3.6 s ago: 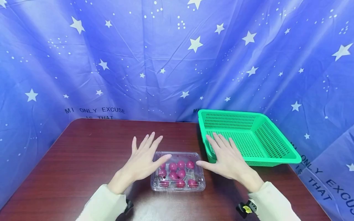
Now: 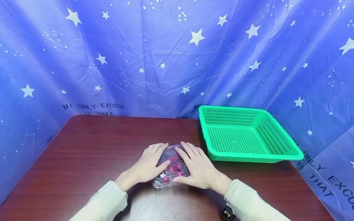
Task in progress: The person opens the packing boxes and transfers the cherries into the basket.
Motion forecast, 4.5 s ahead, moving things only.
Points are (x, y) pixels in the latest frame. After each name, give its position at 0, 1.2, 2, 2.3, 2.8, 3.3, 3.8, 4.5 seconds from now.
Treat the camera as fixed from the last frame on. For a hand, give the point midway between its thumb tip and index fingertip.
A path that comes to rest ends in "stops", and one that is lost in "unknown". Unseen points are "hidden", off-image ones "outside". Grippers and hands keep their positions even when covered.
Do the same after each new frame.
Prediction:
clear plastic clamshell box of cherries: (175, 166) (171, 163) (170, 159) stops
red cherry: hidden (176, 150) (173, 146) (171, 145) (166, 144) (161, 146) stops
left hand: (173, 153) (167, 154) (164, 152) (162, 151) (161, 155) (163, 158) (165, 160) (165, 162)
right hand: (179, 164) (181, 161) (187, 152) (187, 150) (184, 146) (182, 144) stops

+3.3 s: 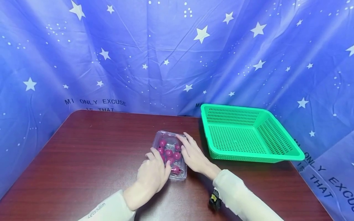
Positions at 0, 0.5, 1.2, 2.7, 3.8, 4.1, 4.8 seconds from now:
left hand: (165, 155) (166, 157) (167, 159) (186, 163) (186, 165) unknown
right hand: (183, 142) (182, 141) (183, 141) (188, 142) (190, 145) (192, 150) (192, 156)

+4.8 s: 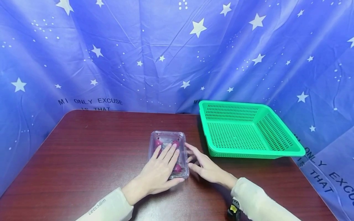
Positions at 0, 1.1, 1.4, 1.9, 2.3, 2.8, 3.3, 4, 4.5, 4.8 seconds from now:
right hand: (191, 155) (191, 165) (191, 165) (191, 167) (192, 167) (192, 168) (191, 168) (192, 168) (193, 168) (191, 165)

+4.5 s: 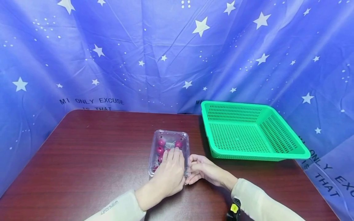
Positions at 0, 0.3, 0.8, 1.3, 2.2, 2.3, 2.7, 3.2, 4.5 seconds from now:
left hand: (187, 163) (187, 161) (188, 161) (185, 160) (182, 156) (181, 155) (179, 153) (169, 146) (140, 141)
right hand: (194, 170) (193, 167) (193, 165) stops

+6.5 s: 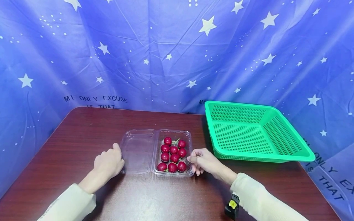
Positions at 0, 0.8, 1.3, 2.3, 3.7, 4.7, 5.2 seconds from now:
left hand: (120, 157) (124, 156) (123, 154) (155, 148) (160, 153) stops
right hand: (194, 163) (194, 163) (194, 163) (194, 163) (194, 163) (194, 153) (182, 141)

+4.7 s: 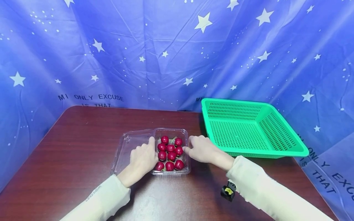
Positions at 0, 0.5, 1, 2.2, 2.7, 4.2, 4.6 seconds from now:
red cherry: (165, 140) (165, 140) (165, 140) (164, 142) (164, 142) (175, 127) (184, 119)
right hand: (191, 151) (179, 139) (170, 139) (169, 146) (170, 145) (178, 129) (187, 121)

